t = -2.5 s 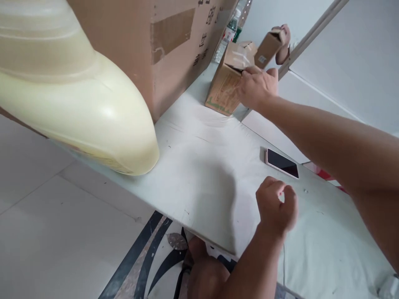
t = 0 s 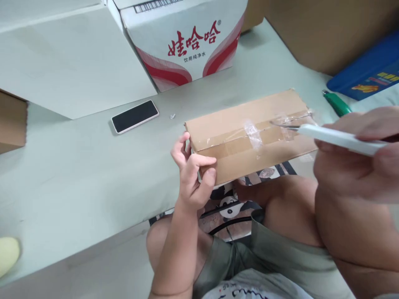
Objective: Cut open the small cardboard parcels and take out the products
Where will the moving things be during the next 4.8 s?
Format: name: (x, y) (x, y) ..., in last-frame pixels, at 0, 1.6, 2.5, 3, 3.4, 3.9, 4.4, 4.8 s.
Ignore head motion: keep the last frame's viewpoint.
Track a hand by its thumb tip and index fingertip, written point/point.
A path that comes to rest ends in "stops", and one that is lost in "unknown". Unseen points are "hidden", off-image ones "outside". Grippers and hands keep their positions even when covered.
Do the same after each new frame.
taped cardboard parcel with green print: (249, 137) (246, 135) (245, 135) (247, 135) (248, 135) (249, 134) (243, 137) (240, 144)
white utility knife: hidden hidden (364, 124) (379, 121) (391, 116) (341, 103) (297, 117) (279, 105)
left hand: (212, 170)/(211, 164) (207, 166)/(218, 151) (205, 166)/(217, 149) (205, 165)/(218, 148) (204, 165)/(219, 147) (202, 164)/(190, 146) (196, 161)/(184, 149) (168, 164)/(189, 151)

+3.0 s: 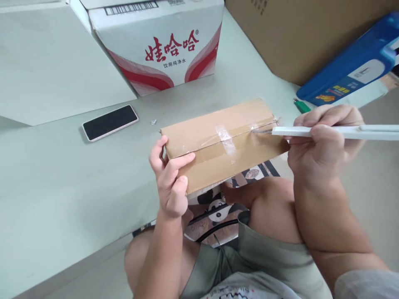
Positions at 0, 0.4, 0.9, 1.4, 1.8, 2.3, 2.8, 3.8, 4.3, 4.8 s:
taped cardboard parcel with green print: (223, 145) (224, 145) (226, 143) (223, 145) (217, 154) (208, 174) (207, 167) (211, 180) (205, 173) (180, 213)
white utility knife: (330, 132) (339, 127) (306, 113) (271, 124) (256, 113) (256, 113) hidden hidden hidden hidden
left hand: (182, 177)/(195, 158) (182, 177)/(195, 158) (180, 175)/(166, 156) (175, 172)/(162, 160) (139, 178)/(166, 162) (162, 177)/(173, 164) (149, 183)/(165, 155) (142, 195)/(155, 179) (123, 199)/(128, 172) (112, 218)/(133, 192)
right hand: (306, 127)/(318, 133) (312, 126)/(324, 131) (303, 104)/(296, 109) (269, 119)/(267, 121) (275, 152)/(255, 136) (278, 188)/(242, 128) (255, 162)/(242, 145) (279, 200)/(231, 179) (246, 167)/(237, 150) unknown

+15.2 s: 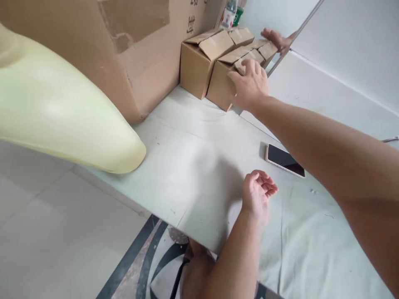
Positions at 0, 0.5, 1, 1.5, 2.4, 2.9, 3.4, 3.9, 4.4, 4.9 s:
narrow plain cardboard parcel: (227, 79) (237, 82) (316, 215) (366, 263) (384, 292) (379, 289) (383, 297) outside outside outside
left hand: (258, 174)/(263, 179) (264, 179)/(267, 183) (269, 187)/(262, 175) (386, 233)/(357, 218) outside/(357, 237) (384, 245)/(376, 247) outside/(361, 241) outside/(375, 245) outside/(369, 238) outside/(383, 246)
right hand: (231, 98)/(228, 82) (246, 97)/(242, 94) (361, 273)/(373, 256) outside/(383, 281) outside outside unknown

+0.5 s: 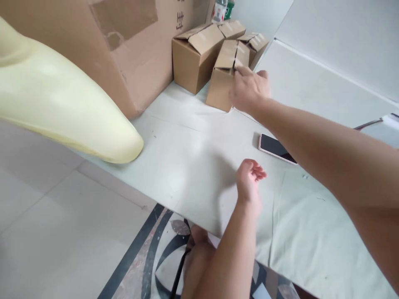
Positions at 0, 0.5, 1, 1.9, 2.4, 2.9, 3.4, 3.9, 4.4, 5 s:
narrow plain cardboard parcel: (227, 75) (297, 191) (348, 235) (365, 260) (360, 258) (363, 264) (386, 273) (396, 281) stops
left hand: (251, 164)/(254, 167) (249, 165)/(244, 156) (360, 203)/(336, 193) (372, 216)/(338, 211) (359, 215)/(353, 218) (379, 222)/(340, 214) (398, 233)/(352, 217) outside/(348, 211) outside/(360, 216) outside/(360, 216)
right hand: (234, 88)/(231, 85) (345, 247)/(356, 230) (388, 273)/(370, 256) outside outside unknown

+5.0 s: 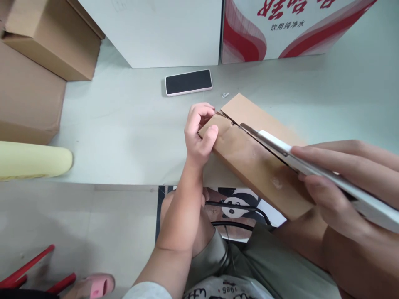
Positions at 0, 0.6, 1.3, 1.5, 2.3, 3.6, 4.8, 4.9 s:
narrow plain cardboard parcel: (261, 156) (258, 155) (253, 155) (253, 155) (257, 152) (266, 149) (267, 150) (266, 146)
white utility knife: (324, 176) (325, 176) (338, 173) (335, 174) hidden (347, 120) stops
left hand: (219, 127)/(215, 120) (219, 127)/(214, 122) (217, 126)/(215, 118) (217, 126)/(215, 119) (207, 109)/(212, 122) (198, 154)/(207, 157) (285, 165)/(284, 161) (281, 167)/(283, 166)

